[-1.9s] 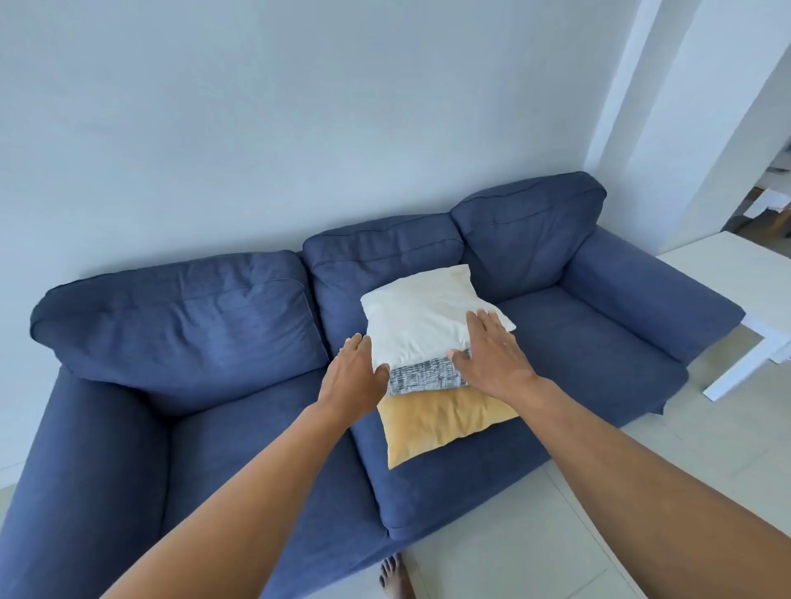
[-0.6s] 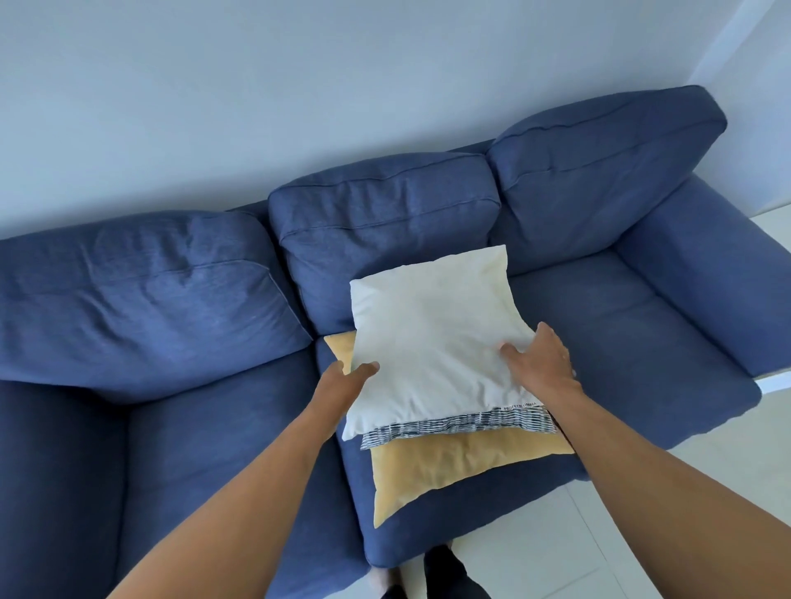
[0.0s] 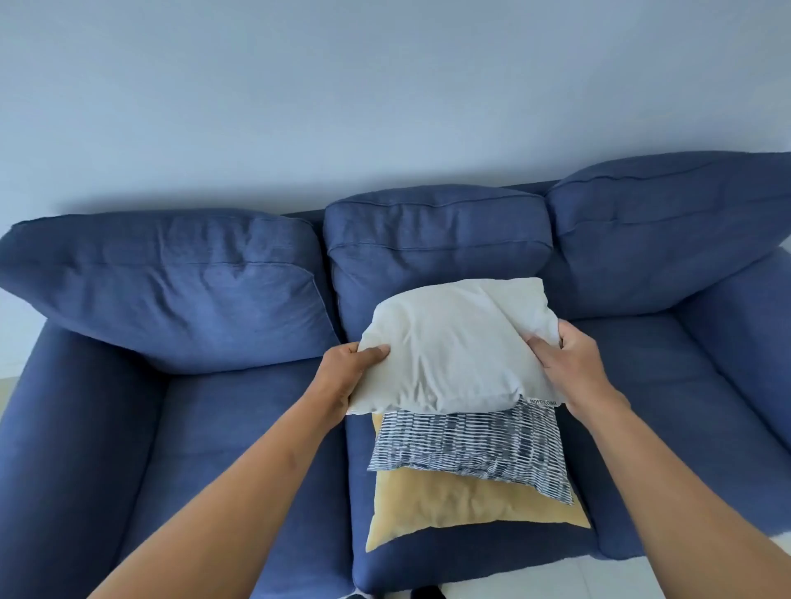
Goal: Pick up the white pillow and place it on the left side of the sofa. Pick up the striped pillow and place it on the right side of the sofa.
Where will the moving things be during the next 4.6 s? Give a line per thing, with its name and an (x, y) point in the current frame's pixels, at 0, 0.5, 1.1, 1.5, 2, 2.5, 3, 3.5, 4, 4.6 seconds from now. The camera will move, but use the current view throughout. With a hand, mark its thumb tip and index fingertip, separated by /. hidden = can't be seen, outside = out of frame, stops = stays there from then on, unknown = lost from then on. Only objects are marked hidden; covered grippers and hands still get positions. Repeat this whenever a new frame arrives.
white pillow: (452, 346) (302, 365) (171, 399) (185, 384) (210, 368) (226, 350) (228, 349) (224, 356) stops
left hand: (386, 351)/(381, 358) (215, 382)/(228, 387) (47, 399)/(76, 397) (101, 373)/(108, 365) (147, 365)/(141, 355) (172, 372)/(174, 370) (161, 366)/(161, 362) (158, 380)/(158, 364) (188, 399)/(190, 374) (370, 456)/(363, 421)
right hand: (519, 328)/(523, 327) (361, 315)/(364, 318) (221, 361)/(234, 370) (232, 360)/(244, 368) (234, 366)/(258, 348) (238, 347)/(245, 347) (240, 343)/(248, 345) (236, 355)/(257, 357) (279, 372)/(313, 357) (479, 465)/(506, 441)

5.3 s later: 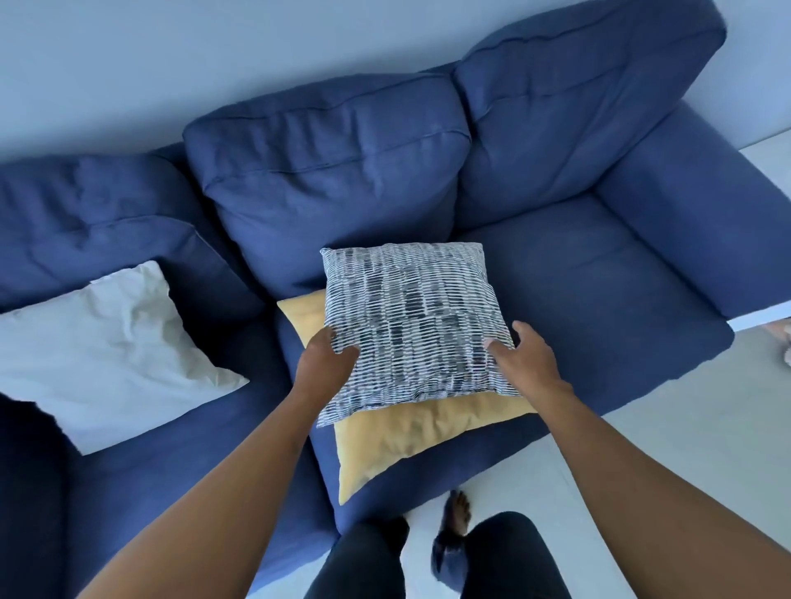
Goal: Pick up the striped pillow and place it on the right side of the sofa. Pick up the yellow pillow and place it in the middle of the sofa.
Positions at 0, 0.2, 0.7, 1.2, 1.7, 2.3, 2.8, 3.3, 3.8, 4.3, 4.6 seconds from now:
black and white striped pillow: (412, 324) (411, 328) (453, 322) (544, 263) (587, 198) (602, 180) (565, 194) (554, 182) (565, 178) stops
left hand: (354, 346)/(348, 338) (372, 342)/(357, 341) (438, 293)/(436, 291) (525, 222)/(522, 227) (563, 161)/(582, 141) (631, 155)/(615, 151) (572, 173)/(568, 170) (564, 152)/(555, 164) (572, 216)/(535, 224) (476, 385)/(439, 380) (417, 439)/(380, 429)
right hand: (489, 339)/(510, 326) (480, 330)/(514, 327) (572, 269)/(565, 272) (718, 205)/(716, 179) (765, 116)/(762, 104) (722, 101)/(726, 96) (638, 133)/(646, 129) (625, 134)/(621, 137) (632, 180)/(618, 169) (577, 278)/(560, 254) (539, 345)/(528, 316)

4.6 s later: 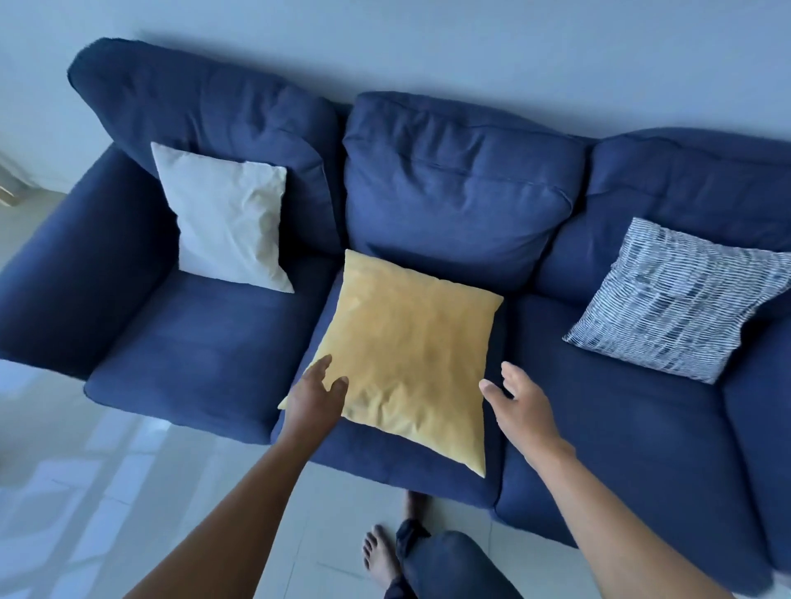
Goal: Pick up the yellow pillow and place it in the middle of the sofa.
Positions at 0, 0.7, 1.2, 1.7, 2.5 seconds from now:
yellow pillow: (405, 356) (405, 356) (406, 336) (414, 325) (424, 289)
left hand: (340, 377)/(326, 356) (334, 382)/(319, 358) (341, 358)/(333, 354) (325, 259)/(341, 273) (365, 289)/(371, 290)
right hand: (484, 383)/(501, 363) (443, 404)/(478, 391) (445, 379)/(460, 381) (531, 304)/(509, 309) (471, 316)/(477, 304)

